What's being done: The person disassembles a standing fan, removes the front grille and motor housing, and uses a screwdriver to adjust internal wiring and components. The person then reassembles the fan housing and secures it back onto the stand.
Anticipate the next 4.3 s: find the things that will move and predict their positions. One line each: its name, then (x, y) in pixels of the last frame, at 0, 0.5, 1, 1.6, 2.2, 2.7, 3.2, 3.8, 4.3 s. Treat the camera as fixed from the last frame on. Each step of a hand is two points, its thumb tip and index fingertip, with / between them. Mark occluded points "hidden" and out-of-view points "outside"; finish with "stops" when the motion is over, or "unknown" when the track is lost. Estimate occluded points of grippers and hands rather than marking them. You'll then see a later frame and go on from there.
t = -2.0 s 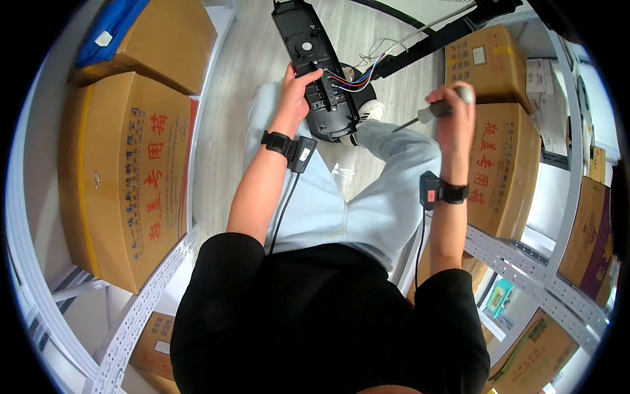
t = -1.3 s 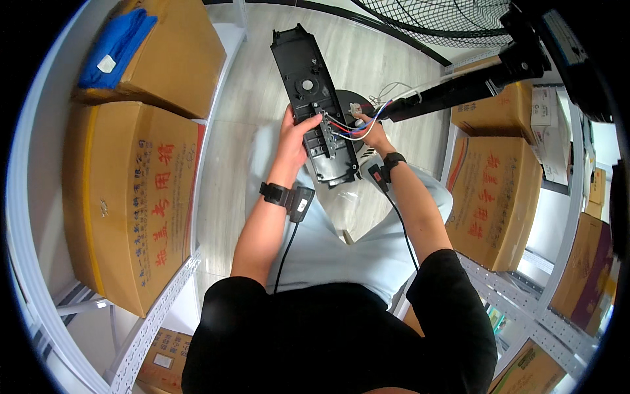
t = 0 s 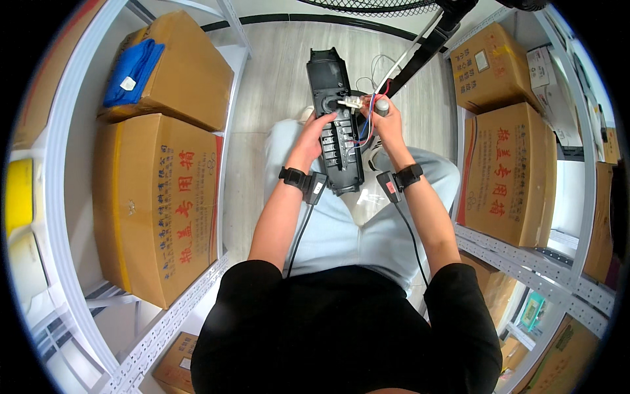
gray-handled screwdriver: (381, 107) (372, 113) (401, 116) (334, 109) (345, 106) (342, 107) (353, 106) (350, 109) (346, 110)
round white timer switch: (352, 102) (346, 111) (336, 104) (331, 104) stops
left hand: (334, 114)/(335, 108) (340, 115)/(339, 107) (335, 111)/(328, 100) stops
right hand: (361, 109)/(366, 101) (358, 119)/(357, 108) (382, 112)/(386, 107) (339, 119)/(333, 99) (343, 112)/(341, 91) (340, 112)/(335, 91) (339, 110)/(341, 85) (337, 113)/(346, 96) (336, 113)/(344, 96)

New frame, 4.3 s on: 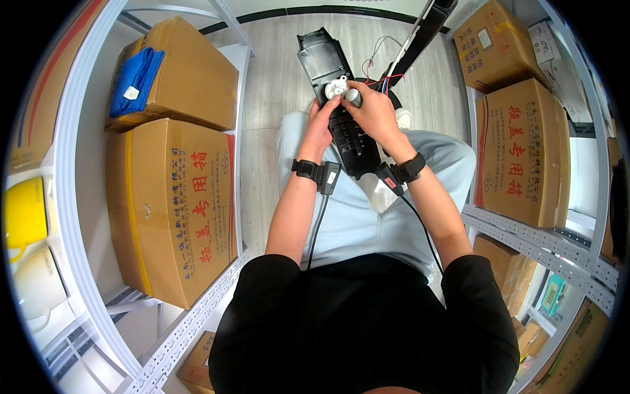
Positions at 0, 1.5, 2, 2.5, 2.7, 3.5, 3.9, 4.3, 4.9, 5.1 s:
gray-handled screwdriver: (353, 98) (400, 88) (394, 88) (379, 87) (370, 84) (393, 88) (393, 94) (394, 96) stops
left hand: (336, 96)/(335, 88) (329, 92)/(331, 87) (334, 93)/(333, 86) (337, 93)/(335, 88) (337, 93)/(335, 87) (339, 94)/(316, 76) (337, 94)/(337, 84) (337, 94)/(338, 87) stops
right hand: (343, 101)/(349, 84) (395, 87)/(406, 75) (388, 86)/(399, 77) (371, 88)/(381, 77) (361, 88)/(372, 76) (400, 84)/(400, 80) (404, 87)/(402, 84) (404, 89)/(402, 86) (394, 96)/(397, 90) (394, 95)/(397, 90)

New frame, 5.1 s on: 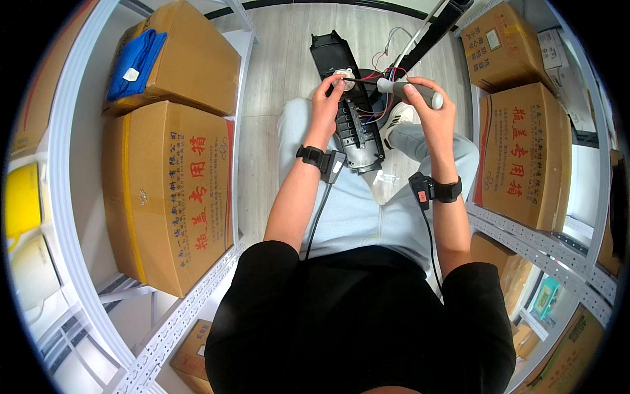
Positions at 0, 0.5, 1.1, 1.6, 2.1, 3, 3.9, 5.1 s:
gray-handled screwdriver: (400, 89) (401, 85) (393, 91) (400, 75) (402, 69) (390, 65) (373, 48) (371, 47)
left hand: (343, 83)/(346, 78) (344, 83)/(346, 78) (343, 83)/(346, 78) (344, 83)/(348, 78) (344, 81)/(340, 68) stops
right hand: (405, 87)/(408, 81) (406, 83)/(409, 78) (393, 98)/(400, 85) (403, 80)/(412, 59) (406, 75)/(415, 60) (393, 72)/(398, 56) (363, 52)/(369, 29) (367, 41)/(365, 20)

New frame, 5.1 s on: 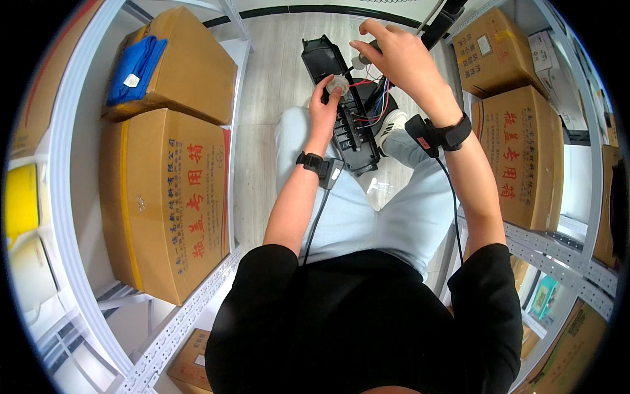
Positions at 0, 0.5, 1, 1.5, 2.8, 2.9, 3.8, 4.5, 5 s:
gray-handled screwdriver: (367, 56) (364, 48) (365, 50) (365, 53) (367, 56) (368, 55) (375, 46) (370, 57) (389, 64)
right hand: (363, 50)/(362, 30) (356, 46)/(357, 25) (354, 49)/(356, 27) (359, 51)/(361, 31) (367, 48)/(373, 35) (369, 47)/(373, 34) (378, 45)/(379, 31) (372, 55)/(375, 45) (394, 63)/(398, 51)

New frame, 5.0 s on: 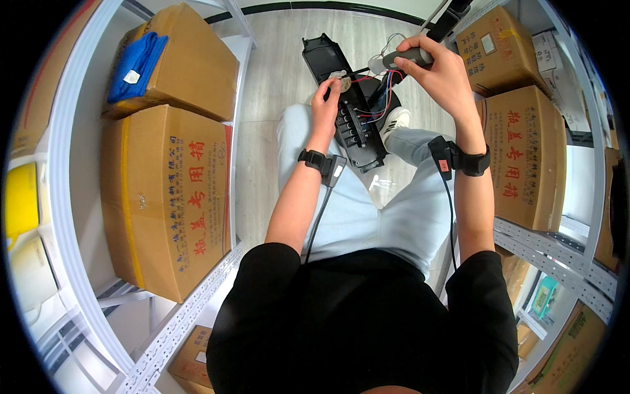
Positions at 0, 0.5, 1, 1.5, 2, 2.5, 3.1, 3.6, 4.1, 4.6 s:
gray-handled screwdriver: (393, 61) (395, 69) (393, 71) (381, 82) (372, 84) (364, 85) (365, 81) (365, 80) stops
left hand: (339, 82)/(341, 80) (339, 84)/(341, 80) (340, 86)/(341, 81) (349, 93)/(344, 79) stops
right hand: (399, 61)/(402, 48) (405, 69)/(409, 58) (399, 71)/(405, 59) (386, 83)/(390, 70) (374, 86)/(379, 73) (362, 88)/(369, 64) (363, 79)/(370, 58) (364, 80)/(368, 53) (362, 77)/(373, 56) (377, 71)/(381, 59)

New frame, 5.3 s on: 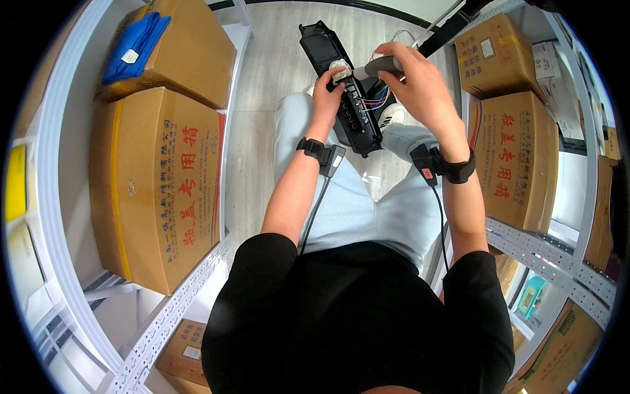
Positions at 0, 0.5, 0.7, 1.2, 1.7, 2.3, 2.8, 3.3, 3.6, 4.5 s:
black fan control panel cover: (342, 90) (341, 90) (343, 90) (343, 91) (345, 91) (330, 82) (328, 79) (327, 71) (325, 58) (353, 50)
gray-handled screwdriver: (373, 69) (371, 69) (372, 67) (371, 70) (386, 71) (450, 78) (437, 77) (426, 88) (425, 100) (437, 101)
round white timer switch: (340, 71) (338, 71) (339, 71) (341, 72) (343, 74) (329, 68) (329, 67) (333, 66) (334, 66) (364, 62)
black standing fan: (438, 37) (438, 37) (438, 37) (438, 37) (438, 37) (429, 44) (427, 47) (427, 45) (431, 53) (429, 51)
left hand: (344, 87)/(344, 71) (344, 88)/(342, 70) (344, 87)/(342, 70) (344, 88)/(344, 70) (345, 89)/(346, 72) (334, 82)/(332, 67) (334, 82)/(326, 63) (337, 79)/(315, 61) (337, 79)/(320, 65) (356, 72)/(345, 58)
right hand: (374, 70)/(387, 55) (376, 70)/(388, 52) (377, 70)/(387, 55) (369, 76)/(377, 58) (385, 77)/(394, 60) (446, 56)/(447, 48) (429, 54)/(424, 54) (417, 66)/(419, 58) (418, 76)/(422, 67) (446, 76)/(436, 69)

